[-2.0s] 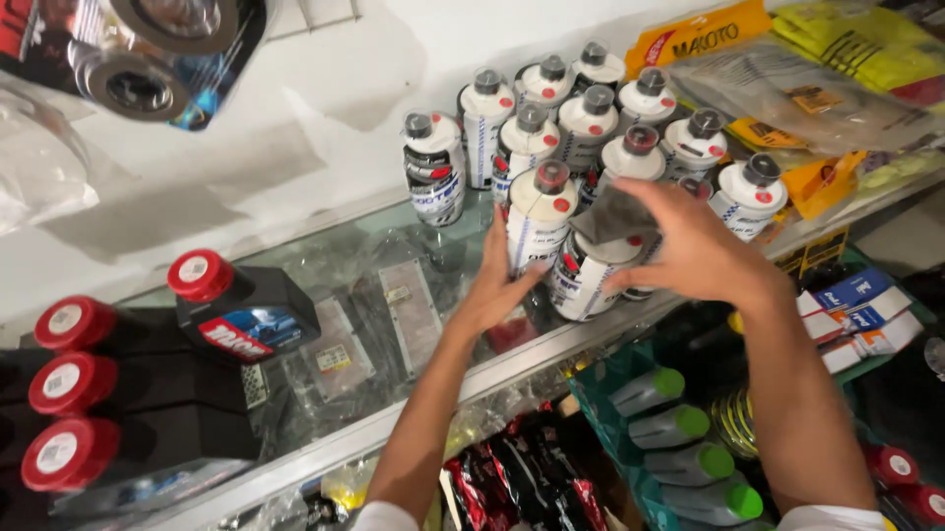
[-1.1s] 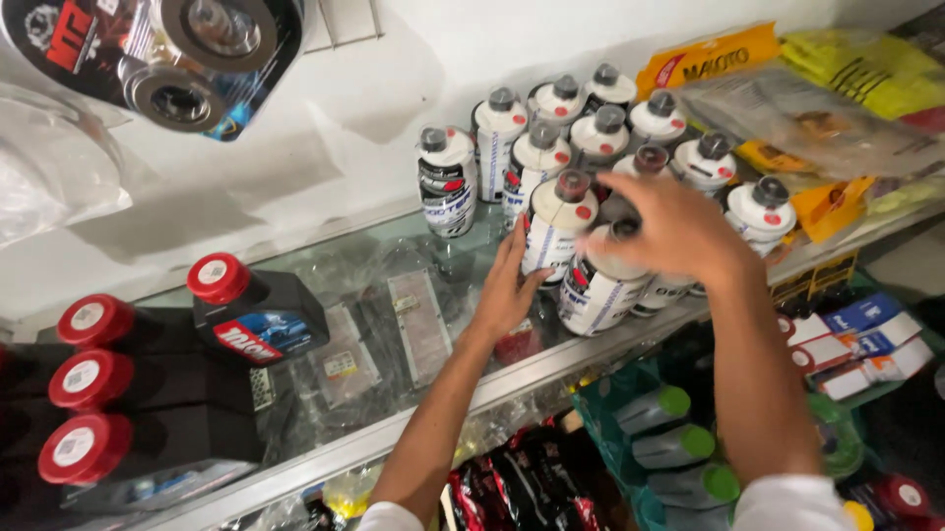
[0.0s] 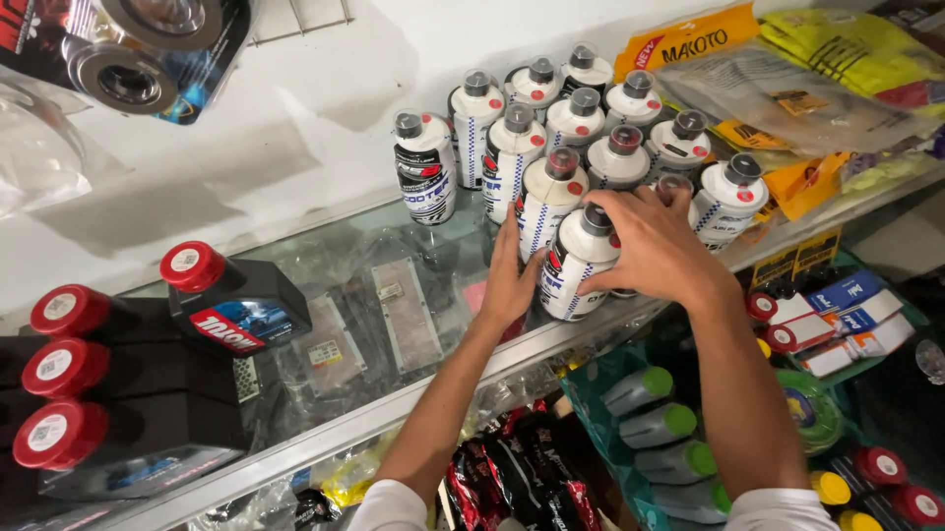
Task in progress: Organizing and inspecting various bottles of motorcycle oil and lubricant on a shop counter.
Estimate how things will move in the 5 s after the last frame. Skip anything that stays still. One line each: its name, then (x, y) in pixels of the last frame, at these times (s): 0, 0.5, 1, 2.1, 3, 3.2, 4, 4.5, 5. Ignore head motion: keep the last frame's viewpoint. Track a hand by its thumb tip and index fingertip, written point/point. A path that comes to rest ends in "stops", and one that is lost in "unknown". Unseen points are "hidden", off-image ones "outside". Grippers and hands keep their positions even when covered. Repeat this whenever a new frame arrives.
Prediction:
white scooter oil bottle with grey cap: (511, 159) (511, 159) (501, 173) (453, 239) (501, 410) (522, 452) (545, 455) (563, 464) (568, 457)
dark grey wiping cloth: hidden hidden (533, 165) hidden (538, 425) (547, 448) outside outside outside
left hand: (550, 246)/(513, 198) (548, 249)/(513, 202) (495, 217)/(473, 184) (477, 290)/(440, 213) (510, 420)/(492, 375) (499, 426)/(500, 402) (516, 438)/(536, 432) (528, 445)/(556, 433) (545, 450)/(554, 415)
right hand: (580, 298)/(589, 198) (585, 276)/(603, 172) (493, 159)/(529, 94) (441, 253)/(450, 187) (539, 414)/(539, 352) (519, 424)/(526, 367) outside/(602, 475) outside/(623, 480) outside

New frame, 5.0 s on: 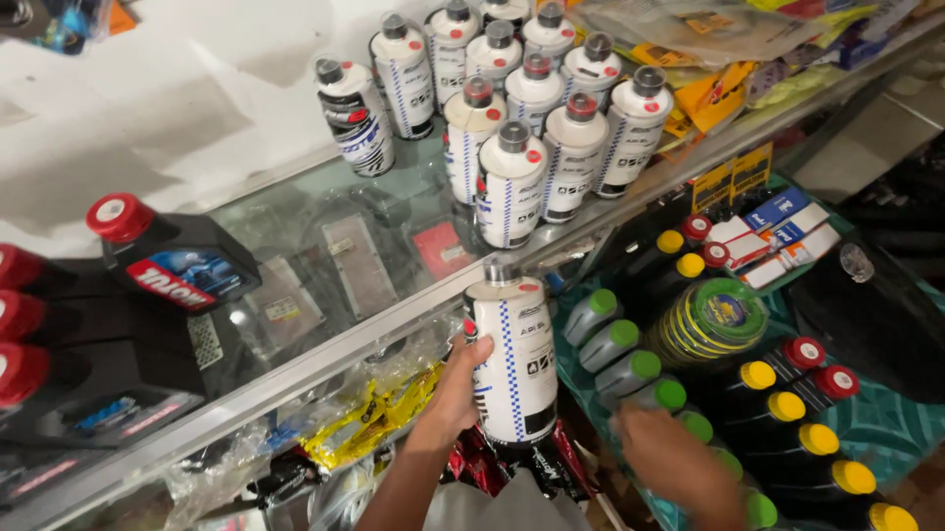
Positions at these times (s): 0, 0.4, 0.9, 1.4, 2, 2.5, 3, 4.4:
white scooter oil bottle with grey cap: (512, 357) (512, 341) (489, 333) (518, 366) (555, 323) (550, 380) (507, 337) (512, 362)
dark grey wiping cloth: (528, 401) (533, 393) hidden hidden hidden (596, 307) (526, 353) hidden
left hand: (486, 348)/(499, 324) (489, 333)/(514, 327) (461, 325)/(493, 312) (486, 350)/(517, 344) (558, 378)/(514, 292) (539, 427)/(537, 348) (502, 380)/(493, 317) (488, 393)/(514, 335)
right hand: (617, 434)/(622, 434) (526, 424)/(547, 360) (485, 448)/(498, 374) (519, 372)/(542, 278) (512, 420)/(592, 338) (596, 371)/(625, 301) (512, 412)/(533, 342) (528, 459)/(560, 341)

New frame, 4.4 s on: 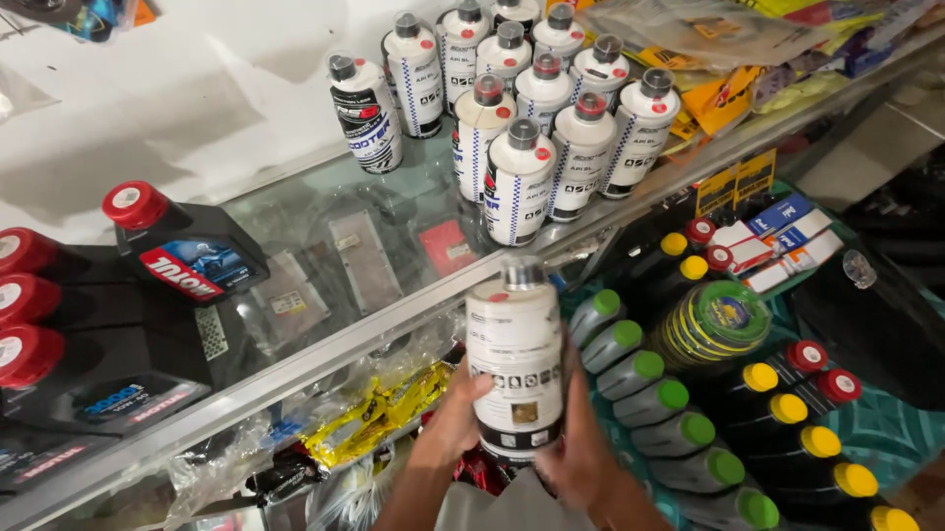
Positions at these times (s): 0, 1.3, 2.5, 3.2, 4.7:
white scooter oil bottle with grey cap: (515, 358) (492, 348) (506, 360) (525, 333) (498, 384)
left hand: (491, 388)/(517, 333) (480, 370)/(478, 324) (484, 377)/(498, 324) (527, 381)/(488, 284) (452, 382)/(512, 350)
right hand: (531, 453)/(562, 337) (520, 436)/(536, 335) (532, 372)/(536, 272) (492, 424)/(570, 336) (532, 417)/(537, 306)

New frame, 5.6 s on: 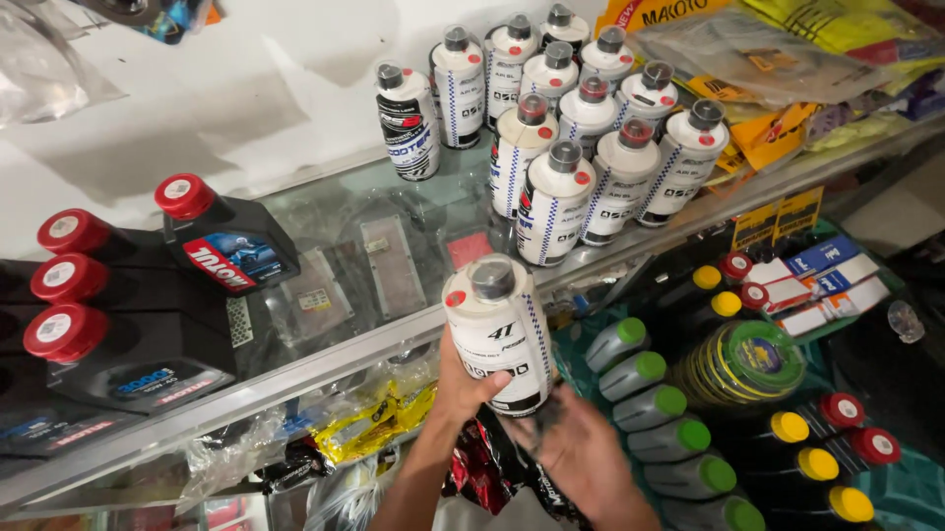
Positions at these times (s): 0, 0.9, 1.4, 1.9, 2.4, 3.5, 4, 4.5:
white scooter oil bottle with grey cap: (499, 336) (467, 388) (427, 355) (431, 360) (426, 408) (408, 252) (427, 194) (447, 143)
dark grey wiping cloth: (540, 420) (487, 325) (424, 291) (484, 349) (388, 333) (439, 225) hidden hidden
left hand: (506, 377)/(486, 302) (445, 423)/(465, 346) (459, 386)/(425, 301) (416, 401)/(407, 307) (395, 448)/(426, 354) (437, 288)/(360, 234) (462, 218)/(385, 196) (456, 180)/(408, 138)
right hand: (566, 392)/(534, 374) (467, 380)/(455, 298) (406, 319)/(418, 283) (481, 359)/(478, 331) (419, 307)/(360, 340) (408, 235)/(430, 190) (400, 209)/(421, 149) (441, 150)/(463, 100)

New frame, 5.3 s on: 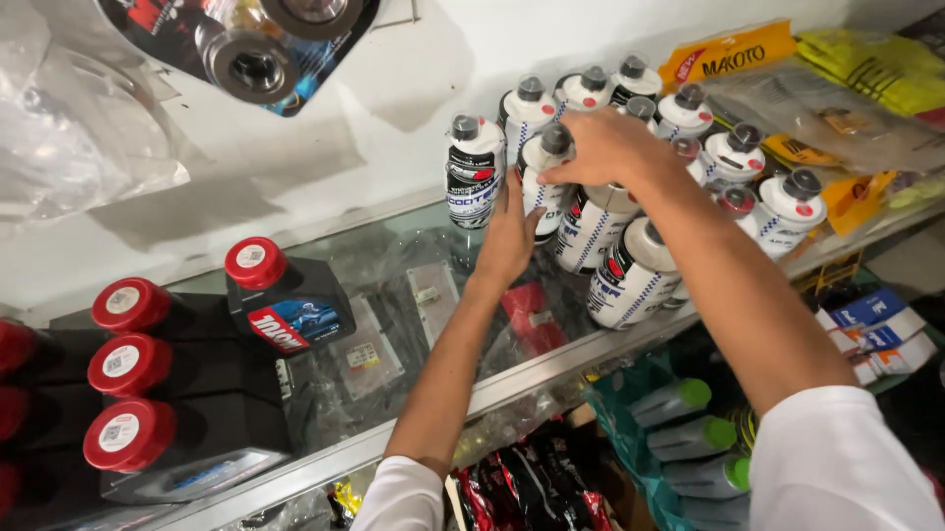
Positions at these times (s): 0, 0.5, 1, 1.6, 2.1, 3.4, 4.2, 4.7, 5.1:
white scooter oil bottle with grey cap: (545, 180) (552, 170) (556, 157) (554, 178) stops
white scooter oil bottle with grey cap: (524, 121) (524, 121) (524, 121) (515, 134) (507, 130) (551, 323) (538, 408) (582, 456) (579, 449)
dark grey wiping cloth: hidden hidden hidden (552, 139) (534, 137) hidden (574, 440) (664, 456) (662, 525)
left hand: (543, 206)/(511, 165) (546, 195)/(523, 164) (558, 202)/(527, 165) (499, 208)/(441, 168) (485, 206)/(434, 165) (532, 375)/(533, 268) (521, 423)/(526, 388) (578, 484)/(568, 439) (582, 485)/(568, 434)
right hand: (543, 182)/(568, 139) (562, 175)/(566, 127) (582, 170)/(568, 110) (524, 137)/(529, 59) (506, 136)/(513, 83) (544, 333)/(546, 232) (567, 434)/(587, 409) (658, 497)/(660, 432) outside/(662, 487)

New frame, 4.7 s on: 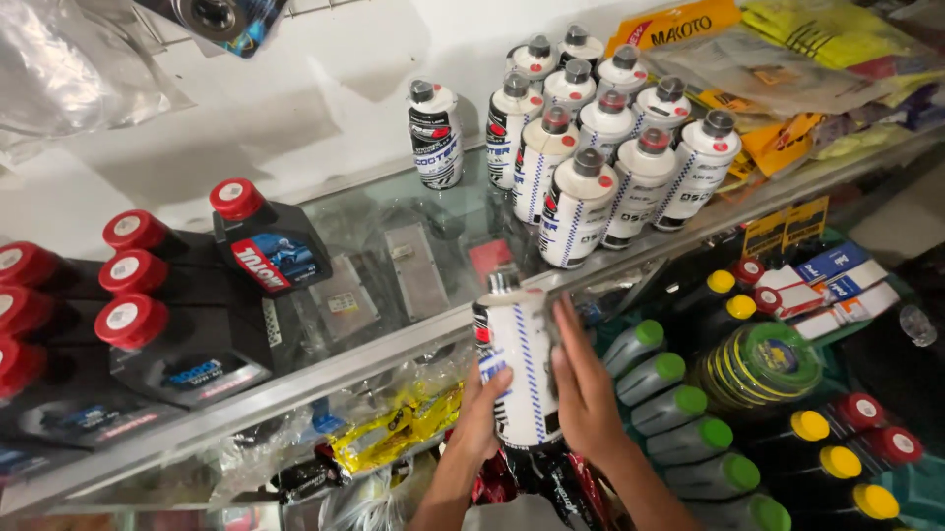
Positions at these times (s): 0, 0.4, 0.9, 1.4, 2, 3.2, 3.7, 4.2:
white scooter oil bottle with grey cap: (517, 358) (520, 356) (527, 350) (553, 345) (588, 340) (612, 329) (610, 322) (586, 321)
dark grey wiping cloth: (558, 324) (569, 393) (573, 391) (595, 385) hidden hidden hidden (643, 281)
left hand: (511, 379)/(509, 350) (511, 376)/(510, 347) (508, 372)/(520, 351) (526, 351)/(551, 342) (598, 370)/(561, 302) (611, 358)/(589, 275) (627, 367)/(578, 284) (586, 344)/(559, 294)
right hand: (553, 358)/(555, 305) (556, 432)/(573, 367) (557, 440)/(571, 380) (592, 410)/(600, 350) (604, 408)/(639, 345) (612, 411)/(646, 343) (606, 362)/(666, 319) (570, 364)/(619, 286)

